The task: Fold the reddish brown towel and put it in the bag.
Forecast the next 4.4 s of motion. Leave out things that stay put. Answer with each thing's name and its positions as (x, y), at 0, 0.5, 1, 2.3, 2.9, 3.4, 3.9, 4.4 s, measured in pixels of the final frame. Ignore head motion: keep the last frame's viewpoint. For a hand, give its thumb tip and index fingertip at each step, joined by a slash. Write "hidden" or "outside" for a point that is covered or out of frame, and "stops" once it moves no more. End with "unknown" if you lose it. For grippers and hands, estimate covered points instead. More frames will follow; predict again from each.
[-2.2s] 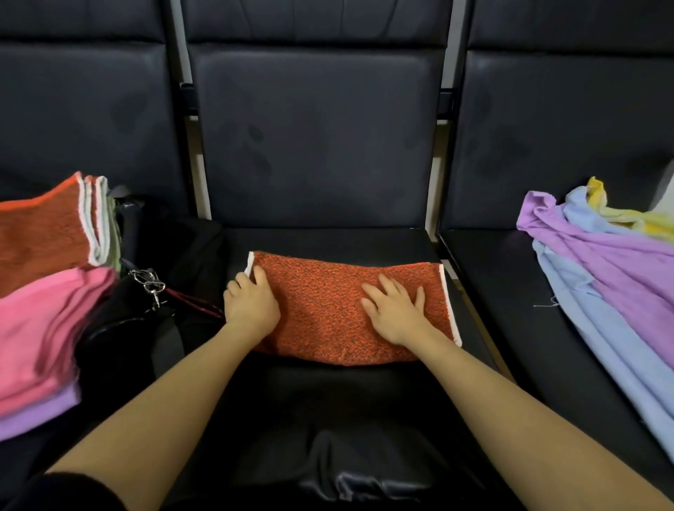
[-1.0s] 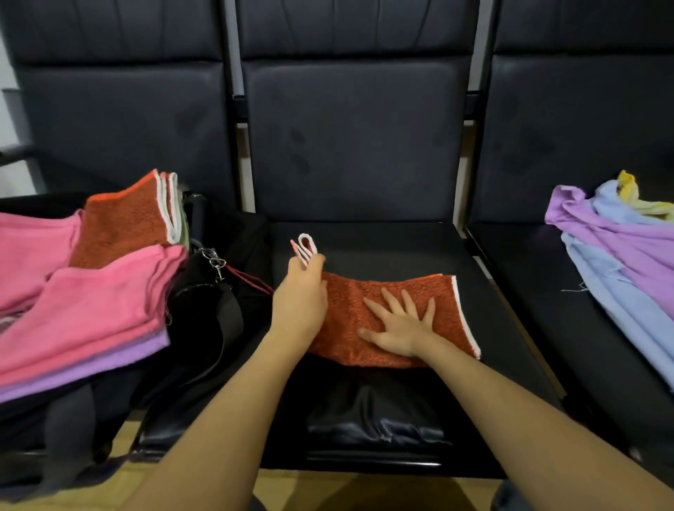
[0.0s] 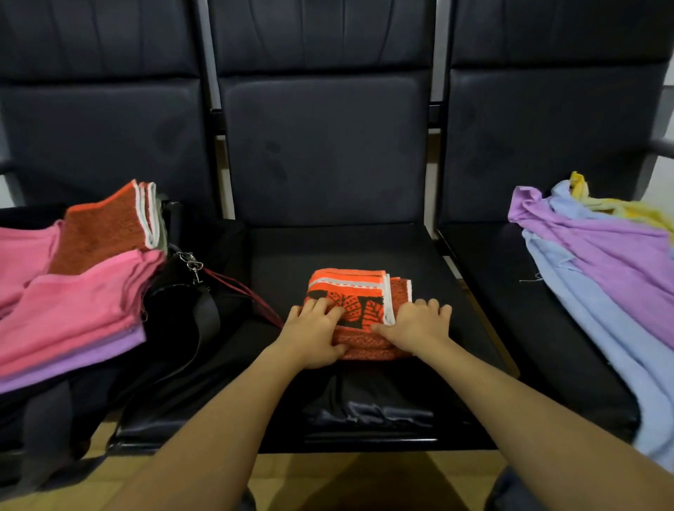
reddish brown patterned towel: (360, 313) (364, 309) (384, 315) (363, 308) (226, 224) outside outside outside
left hand: (347, 342)/(343, 301) (347, 339)/(355, 299) (348, 343)/(386, 318) (334, 310)/(331, 281) (184, 231)/(180, 200) outside outside outside
right hand: (370, 319)/(401, 314) (399, 286)/(406, 289) (411, 319)/(421, 311) (382, 284)/(400, 281) (240, 193)/(270, 190) outside/(40, 193) outside outside

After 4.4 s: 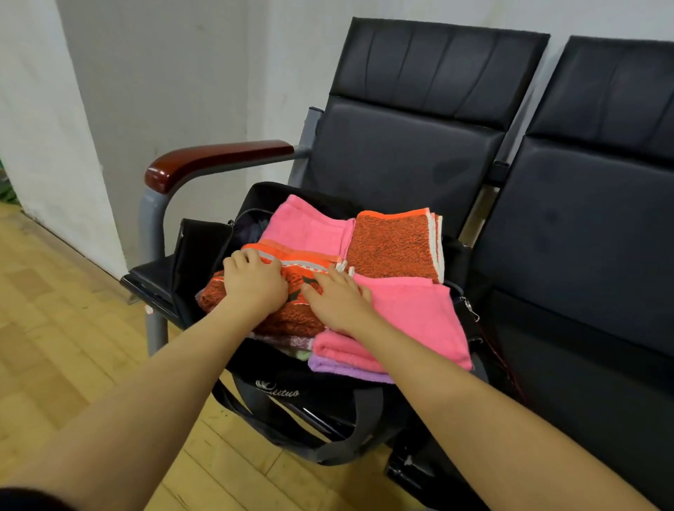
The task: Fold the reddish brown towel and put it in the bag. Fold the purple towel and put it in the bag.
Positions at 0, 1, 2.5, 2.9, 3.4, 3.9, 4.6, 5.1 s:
reddish brown patterned towel: (276, 293) hidden hidden hidden hidden hidden hidden (288, 260)
left hand: (278, 274)/(270, 262) outside outside outside outside (625, 454)/(601, 407) (566, 414)/(568, 376) (577, 373)/(581, 358)
right hand: (303, 284)/(313, 273) outside outside outside outside outside/(661, 449) (649, 437)/(652, 428) outside

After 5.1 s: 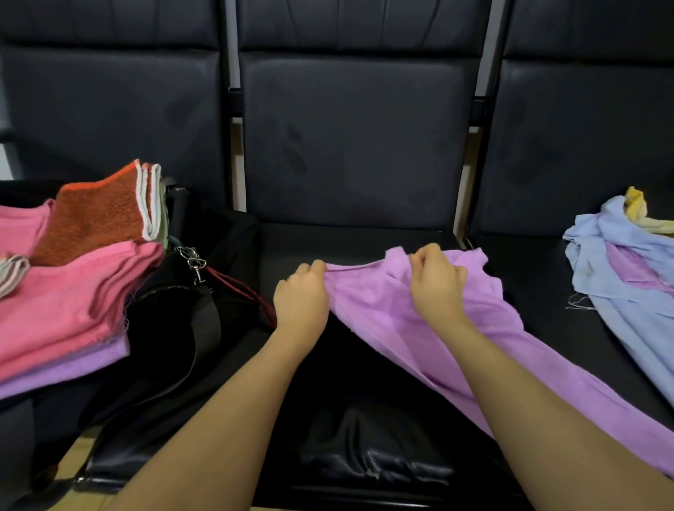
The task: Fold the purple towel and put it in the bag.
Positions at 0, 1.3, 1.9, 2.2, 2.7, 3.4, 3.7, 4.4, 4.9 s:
purple towel: (463, 342) (416, 361) (409, 352) (415, 360) (416, 364) (383, 315) (377, 271) (382, 262) (377, 249)
left hand: (310, 278)/(318, 262) (320, 256)/(329, 268) (315, 259)/(325, 233) (351, 254)/(364, 254) (353, 271)/(349, 267) (293, 162)/(296, 197) (242, 63)/(248, 51) (185, 61)/(219, 28) (160, 74)/(194, 40)
right hand: (426, 259)/(418, 264) (376, 272)/(368, 271) (413, 238)/(413, 227) (385, 262)/(369, 248) (391, 264)/(384, 272) (441, 190)/(430, 175) (534, 83)/(513, 62) (576, 66)/(575, 16) (625, 47)/(603, 34)

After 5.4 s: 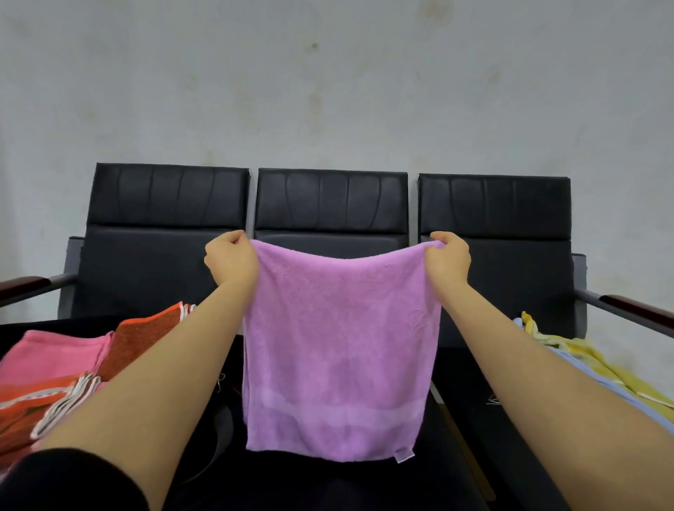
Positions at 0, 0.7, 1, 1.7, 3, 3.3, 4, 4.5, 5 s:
purple towel: (341, 353) (340, 341) (343, 330) (346, 353) (350, 377) (351, 358) (361, 362) (359, 416) (350, 409)
left hand: (237, 247)/(253, 243) (245, 244)/(246, 223) (239, 230)/(251, 219) (239, 257)/(250, 260) (278, 318)/(283, 303) (290, 289)/(295, 279) (285, 338)/(297, 332) (282, 379)/(281, 386) (277, 380)/(277, 374)
right hand: (439, 249)/(436, 234) (441, 242)/(436, 231) (454, 243)/(450, 221) (448, 256)/(441, 252) (436, 312)/(419, 309) (422, 292)/(410, 280) (445, 332)/(430, 332) (423, 365)/(423, 379) (407, 341)/(415, 352)

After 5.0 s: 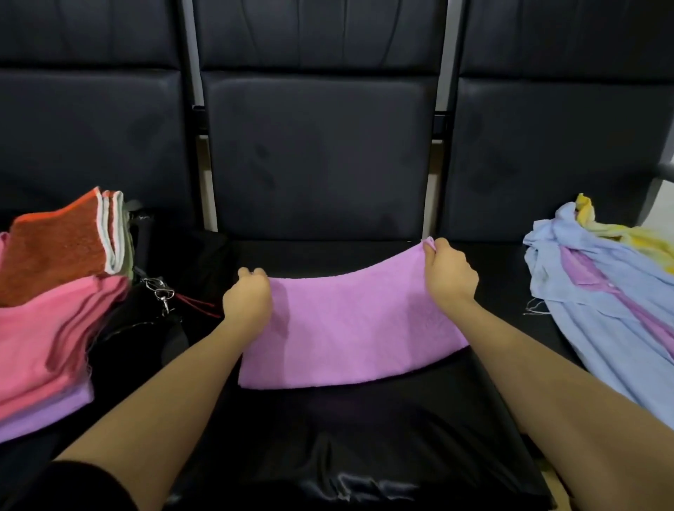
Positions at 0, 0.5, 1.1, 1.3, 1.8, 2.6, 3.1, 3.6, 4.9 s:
purple towel: (350, 325) (352, 330) (365, 341) (366, 341) (330, 343) (358, 336) (347, 337) (300, 298) (113, 313)
left hand: (253, 291)/(254, 282) (279, 318)/(273, 298) (281, 348)/(283, 325) (283, 334)/(286, 315) (273, 302)/(284, 283) (323, 331)/(317, 306) (319, 324)/(317, 311) (238, 296)/(238, 276) outside
right hand: (430, 240)/(438, 253) (384, 283)/(378, 269) (398, 323)/(393, 308) (377, 335)/(379, 304) (319, 334)/(318, 313) (385, 316)/(409, 317) (369, 321)/(383, 316) (312, 279)/(330, 279) (50, 306)/(79, 275)

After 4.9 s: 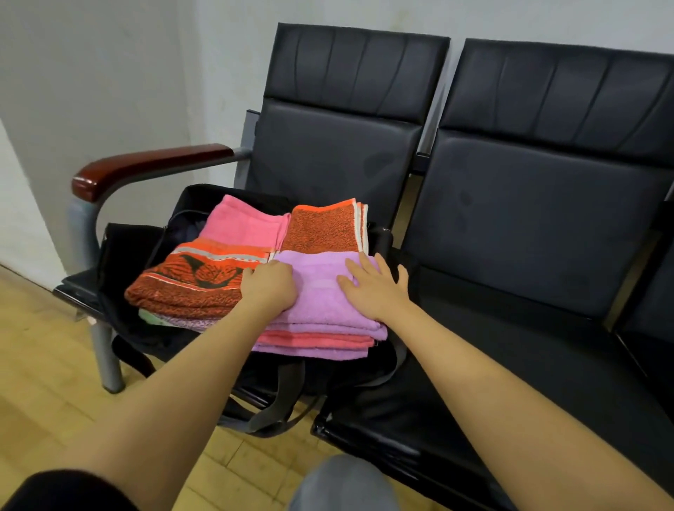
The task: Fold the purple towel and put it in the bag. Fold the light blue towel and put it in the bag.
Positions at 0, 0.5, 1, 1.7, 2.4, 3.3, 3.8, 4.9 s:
purple towel: (321, 290) (307, 276) stops
left hand: (286, 273)/(286, 270) (400, 255)/(399, 252) outside outside outside (644, 341)/(666, 350) (519, 338)/(510, 314) (515, 384)/(526, 376)
right hand: (340, 274)/(347, 258) (453, 285)/(453, 274) outside outside outside (672, 374)/outside (559, 356)/(549, 334) (590, 369)/(590, 354)

